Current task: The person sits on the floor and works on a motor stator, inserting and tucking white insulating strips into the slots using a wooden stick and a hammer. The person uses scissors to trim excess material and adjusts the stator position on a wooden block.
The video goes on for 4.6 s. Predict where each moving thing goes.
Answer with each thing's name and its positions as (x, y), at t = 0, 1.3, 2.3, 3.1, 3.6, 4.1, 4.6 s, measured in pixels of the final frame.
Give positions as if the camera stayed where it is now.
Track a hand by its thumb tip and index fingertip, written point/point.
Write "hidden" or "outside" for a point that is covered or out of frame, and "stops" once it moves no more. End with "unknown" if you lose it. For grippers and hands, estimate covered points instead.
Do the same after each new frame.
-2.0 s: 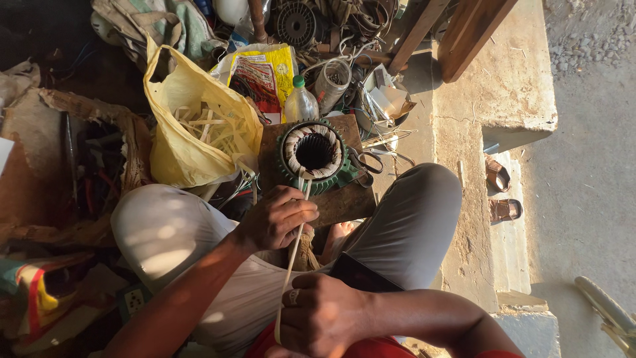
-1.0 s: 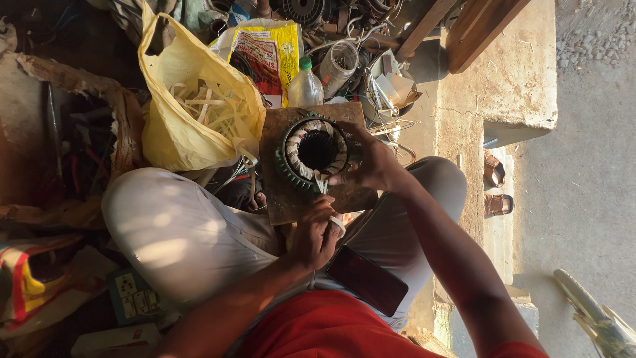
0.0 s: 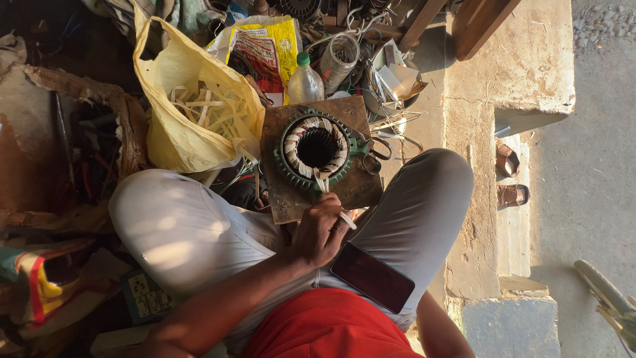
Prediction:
white binding strip: (333, 204) (296, 175) (299, 192) (301, 183) (344, 207) (338, 209) (331, 156)
dark-headed mallet with wooden handle: hidden (370, 161) (318, 142) (353, 169) (349, 157) (336, 122) (491, 153)
left hand: (347, 214)/(339, 233) (280, 160)/(276, 192) (284, 179)/(282, 207) (284, 175)/(283, 203) (354, 202)/(351, 225) (344, 205)/(338, 228) (332, 156)/(336, 176)
right hand: (416, 240)/(425, 235) (375, 201)/(388, 171) (353, 147)/(329, 140) (357, 207)/(364, 178) (367, 200)/(363, 166) (360, 162)/(344, 135) (486, 179)/(497, 170)

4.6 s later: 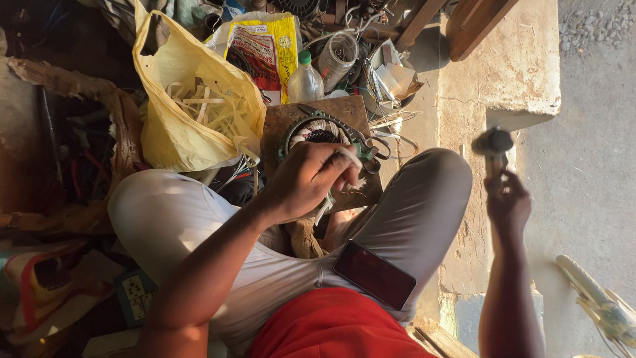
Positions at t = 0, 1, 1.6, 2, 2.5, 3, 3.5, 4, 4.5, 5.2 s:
green motor stator: (318, 134) (318, 134) (318, 134) (318, 134) (317, 144) (310, 133) (312, 140) (315, 147) stops
white binding strip: (348, 159) (352, 234) (345, 204) (330, 193) (327, 190) (324, 197) (328, 202) (328, 207) (326, 205) (327, 194)
left hand: (349, 159)/(352, 179) (429, 308)/(428, 299) (353, 240)/(351, 203) (334, 210)/(330, 204) (333, 202)/(311, 204) (334, 212)/(326, 213) (334, 221)/(323, 208) (322, 219)/(323, 215) (326, 216)/(324, 215) (324, 212)/(323, 205)
right hand: (489, 177)/(499, 169) (455, 244)/(395, 233) (392, 219)/(365, 194) (358, 220)/(339, 204) (352, 153)/(338, 144) (342, 158)/(333, 147) (333, 168)/(325, 160) (333, 167)/(329, 166) (334, 163)/(326, 158) (334, 166)/(328, 158)

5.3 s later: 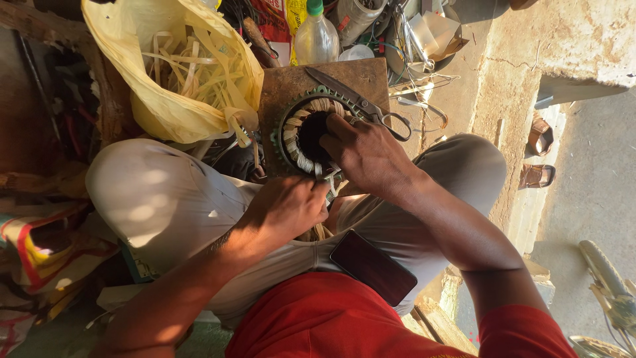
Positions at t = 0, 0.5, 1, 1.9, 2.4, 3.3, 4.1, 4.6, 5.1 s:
green motor stator: (313, 135) (312, 139) (314, 140) (313, 142) (318, 140) (325, 140) stops
white binding strip: (327, 181) (324, 185) (322, 190) (312, 200) (303, 171) (306, 216) (340, 157) (338, 160) (336, 174)
left hand: (317, 200)/(314, 195) (321, 207)/(319, 197) (320, 211)/(314, 196) (309, 199)/(315, 206) (325, 188)/(318, 178) (274, 311)/(267, 278) (341, 184)/(324, 167) (335, 189)/(319, 177) (338, 192)/(328, 187)
right hand: (334, 156)/(330, 144) (338, 151)/(328, 144) (334, 157)/(328, 146) (335, 158)/(320, 151) (326, 162)/(324, 155) (369, 193)/(354, 190) (345, 182)/(348, 151) (351, 181)/(351, 154) (350, 193)/(346, 188)

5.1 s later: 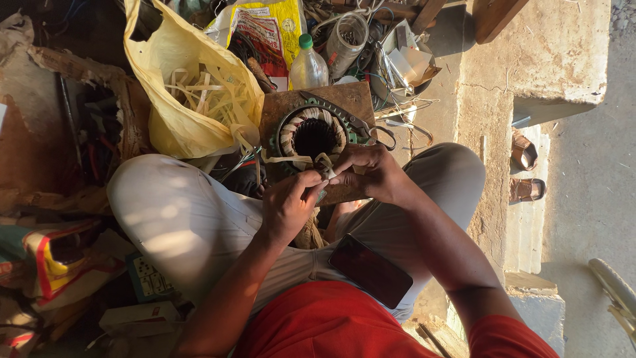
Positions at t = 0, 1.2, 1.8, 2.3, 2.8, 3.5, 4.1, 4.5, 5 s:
green motor stator: (313, 137) (313, 137) (314, 138) (321, 148) (318, 148) (297, 152) (304, 144) (313, 142) (313, 142)
white binding strip: (322, 165) (309, 164) (309, 176) (311, 178) (310, 178) (293, 210) (307, 196) (317, 194) (315, 193)
left hand: (325, 183)/(315, 176) (315, 175)/(304, 170) (310, 164)/(316, 166) (315, 166)/(316, 164) (312, 167)/(316, 166) (309, 227)/(307, 214) (327, 212)/(332, 215) (335, 223)/(328, 229) (332, 224)/(335, 226)
right hand: (335, 181)/(331, 177) (314, 152)/(313, 149) (315, 183)/(319, 181) (298, 212)/(293, 199) (294, 207)/(287, 193) (314, 208)/(311, 196) (321, 128)/(322, 111) (470, 203)/(484, 192) (434, 220)/(452, 209)

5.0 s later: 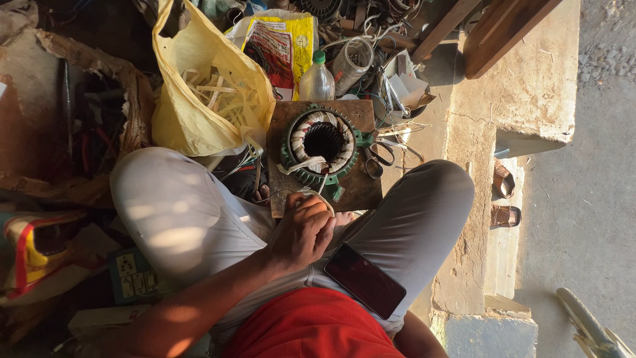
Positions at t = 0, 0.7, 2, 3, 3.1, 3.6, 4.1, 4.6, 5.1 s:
white binding strip: (320, 191) (313, 183) (295, 178) (292, 174) (294, 174) (294, 175) stops
dark-headed mallet with wooden handle: hidden (509, 213) (342, 150) (351, 184) (378, 180) (368, 160) (366, 164) (411, 127) (377, 99)
left hand: (334, 222)/(336, 225) (302, 184)/(293, 214) (285, 173)/(271, 194) (280, 169)/(264, 195) (280, 168)/(264, 195) (277, 171)/(262, 198) stops
right hand: (420, 235)/(436, 225) (466, 228)/(547, 227) (358, 179)/(359, 130) (350, 204)/(392, 179) (359, 198)/(404, 177) (381, 173)/(414, 144) (374, 176)/(403, 147) (412, 151)/(445, 120) (386, 118)/(403, 72)

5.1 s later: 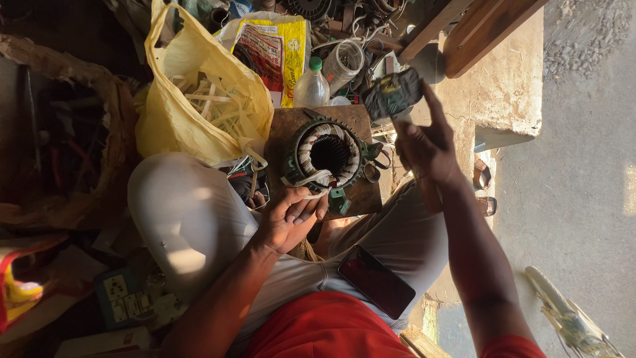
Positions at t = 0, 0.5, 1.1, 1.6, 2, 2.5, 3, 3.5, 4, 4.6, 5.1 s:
green motor stator: (328, 155) (328, 155) (328, 155) (328, 155) (328, 155) (328, 155) (328, 155) (328, 155) (334, 151) (328, 138) (326, 139)
white binding strip: (316, 193) (317, 192) (330, 174) (342, 157) (285, 206) (318, 222) (421, 195) (400, 272) (358, 220) (348, 197) (342, 191)
dark-headed mallet with wooden handle: (396, 107) (354, 113) (407, 180) (421, 176) hidden hidden hidden hidden hidden hidden hidden
left hand: (304, 190)/(285, 214) (303, 188)/(285, 214) (342, 180)/(337, 205) (355, 189)/(343, 205) (317, 217)/(322, 224) (305, 247)/(320, 246) (414, 218)/(409, 202) (384, 303)/(380, 266) (323, 197)/(307, 201) stops
right hand: (409, 128)/(422, 81) (377, 124)/(369, 83) (400, 214)/(441, 191) (408, 208)/(461, 181) (432, 222)/(442, 221) (462, 197)/(464, 200) (431, 205)/(385, 192) (464, 216)/(482, 189) (364, 168)/(357, 157) (354, 159)/(339, 146) (355, 165)/(339, 153)

